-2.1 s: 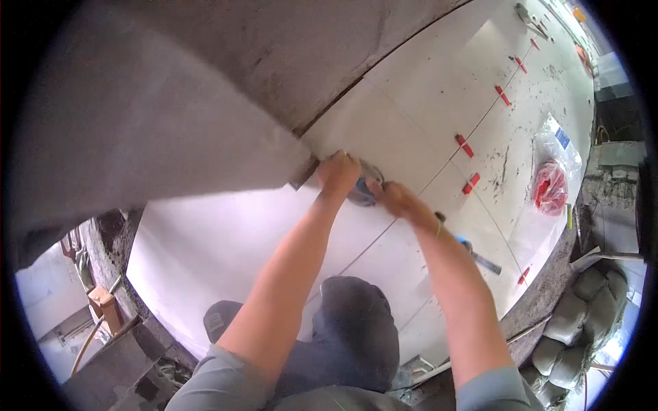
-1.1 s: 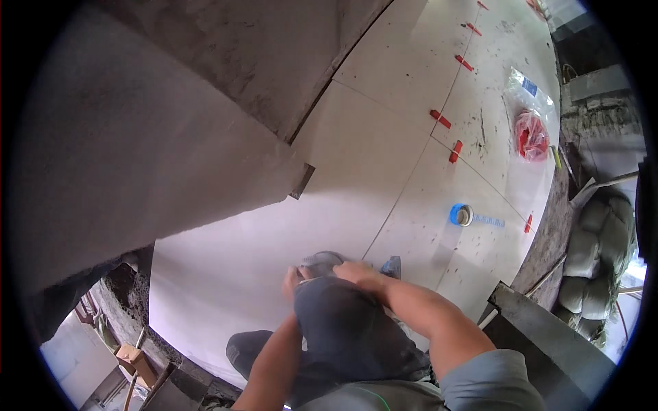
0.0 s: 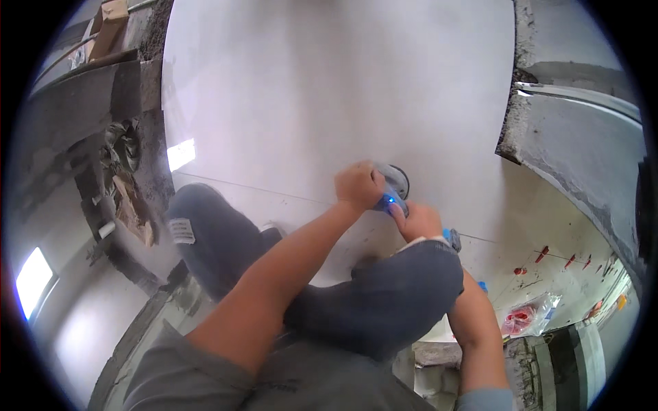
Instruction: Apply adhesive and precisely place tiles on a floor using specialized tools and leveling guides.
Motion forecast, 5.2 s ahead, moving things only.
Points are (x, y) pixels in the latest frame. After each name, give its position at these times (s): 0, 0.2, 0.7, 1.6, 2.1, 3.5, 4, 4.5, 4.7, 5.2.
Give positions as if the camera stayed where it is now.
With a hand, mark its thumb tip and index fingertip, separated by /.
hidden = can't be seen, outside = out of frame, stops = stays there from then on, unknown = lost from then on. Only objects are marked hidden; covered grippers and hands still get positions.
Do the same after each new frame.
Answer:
blue and gray cordless tile vibrator: (395, 203) (391, 201) (398, 181) (391, 78) (393, 5) (297, 87) (250, 45) (210, 14) (201, 8) (220, 70)
left hand: (375, 171)/(370, 175) (379, 175)/(374, 179) (375, 159)/(369, 162) (358, 49)/(354, 56) outside (268, 84)/(271, 91) (224, 46)/(226, 52) (191, 14)/(194, 20) (182, 7)/(187, 12) (197, 76)/(204, 81)
right hand: (390, 209)/(405, 214) (391, 208)/(402, 215) (398, 192)/(411, 193) (385, 76)/(410, 94) outside/(413, 22) (292, 88)/(318, 89) (246, 47)/(273, 47) (204, 14)/(229, 13) (190, 6)/(219, 5) (211, 69)/(242, 62)

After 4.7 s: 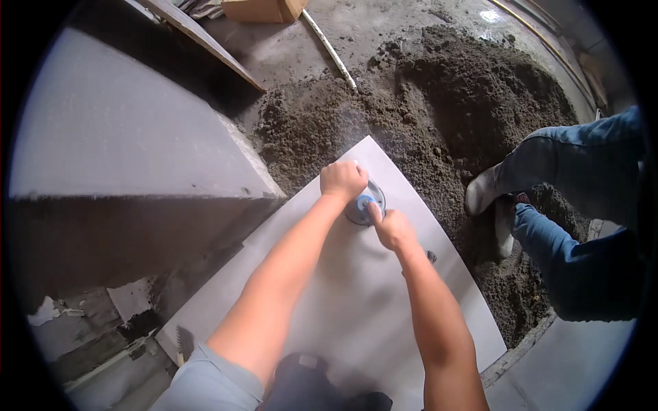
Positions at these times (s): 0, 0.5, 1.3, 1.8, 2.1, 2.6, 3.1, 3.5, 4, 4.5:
blue and gray cordless tile vibrator: (371, 209) (331, 296) (309, 339) (298, 329) (294, 326) (282, 305) (367, 369) (425, 373) (458, 372) (405, 370)
left hand: (359, 167)/(354, 174) (307, 273)/(306, 277) (286, 321)/(286, 323) (274, 312)/(274, 314) (270, 306)/(269, 310) (260, 277)/(260, 280) (361, 347)/(356, 348) (433, 353)/(427, 352) (479, 353)/(471, 353) (406, 350)/(401, 351)
right hand: (371, 203)/(382, 224) (328, 297)/(349, 303) (310, 340)/(327, 341) (298, 330)/(318, 333) (295, 325)/(315, 328) (276, 307)/(299, 308) (366, 371)/(372, 375) (423, 375)/(417, 378) (462, 373)/(451, 379) (407, 370)/(405, 373)

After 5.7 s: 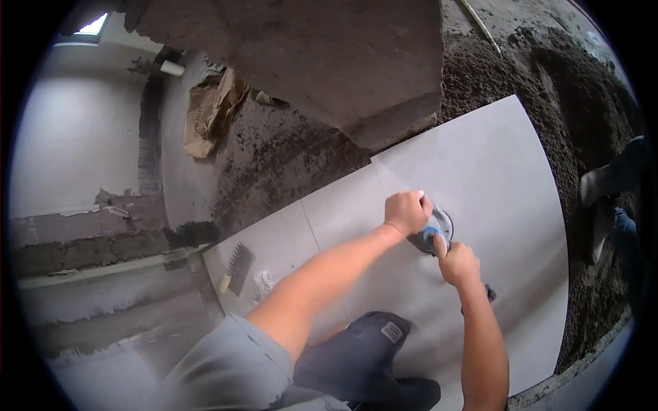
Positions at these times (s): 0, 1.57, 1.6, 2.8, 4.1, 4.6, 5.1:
blue and gray cordless tile vibrator: (437, 239) (377, 278) (376, 277) (448, 347) (420, 395) (399, 402) (393, 402)
left hand: (426, 197)/(419, 206) (351, 256)/(351, 260) (351, 255)/(351, 259) (360, 266)/(332, 251) (380, 346)/(388, 326) (379, 366)/(405, 356) (372, 368)/(411, 357)
right hand: (439, 237)/(449, 256) (372, 279)/(394, 286) (371, 278)/(394, 285) (450, 353)/(453, 360) (430, 399)/(410, 401) (404, 408)/(388, 399) (396, 408)/(382, 402)

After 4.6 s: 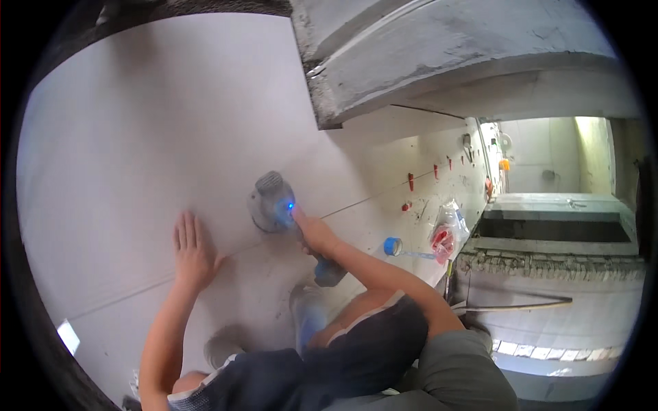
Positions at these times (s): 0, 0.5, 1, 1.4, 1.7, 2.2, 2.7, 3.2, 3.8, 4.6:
blue and gray cordless tile vibrator: (290, 216) (293, 224) (272, 193) (261, 171) (255, 139) (255, 116) (315, 199) (309, 167) (347, 185) (367, 201)
left hand: (223, 254)/(193, 218) (227, 264)/(205, 210) (219, 262)/(206, 208) (225, 265)/(205, 213) (221, 220)/(185, 191) (209, 194)/(172, 182) (198, 190)/(163, 178) (197, 191)/(162, 180) unknown
right hand: (295, 205)/(292, 233) (298, 217)/(299, 240) (276, 183)/(281, 214) (266, 160)/(275, 187) (260, 129)/(272, 158) (256, 108)/(258, 140) (328, 195)/(319, 218) (322, 160)/(316, 191) (359, 177)/(343, 201) (376, 194)/(360, 213)

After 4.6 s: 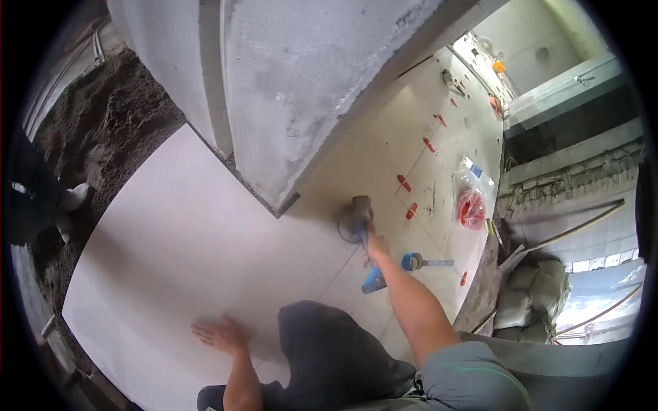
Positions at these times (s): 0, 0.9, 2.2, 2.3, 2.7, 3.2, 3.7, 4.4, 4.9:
blue and gray cordless tile vibrator: (363, 234) (348, 222) (273, 291) (271, 305) (283, 322) (273, 331) (259, 311) (410, 314) (405, 310)
left hand: (222, 316)/(195, 323) (219, 322)/(192, 328) (242, 332)/(216, 338) (244, 347)/(221, 358) (231, 344)/(219, 363) (234, 346)/(220, 365) (231, 341)/(218, 359) (287, 289)/(258, 283) (304, 280)/(276, 267)
right hand: (367, 224)/(364, 246) (350, 210)/(350, 236) (278, 283)/(297, 294) (279, 296)/(300, 307) (292, 320)/(317, 321) (284, 330)/(309, 326) (271, 304)/(290, 313) (417, 307)/(411, 315) (353, 200)/(374, 188)

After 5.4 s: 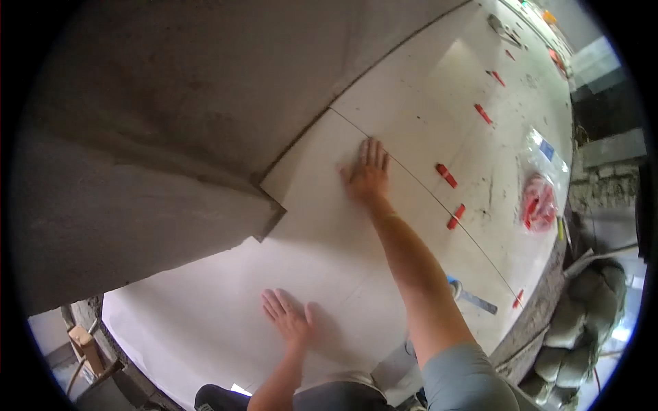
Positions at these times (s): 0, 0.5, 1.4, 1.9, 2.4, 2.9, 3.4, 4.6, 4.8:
right hand: (343, 165)/(368, 140) (344, 221)/(372, 195) (335, 296)/(350, 268) (349, 302)/(360, 279) (362, 291)/(362, 267) (209, 335)/(179, 320) (223, 379)/(202, 366) (461, 387)/(466, 380) (456, 403)/(457, 390)

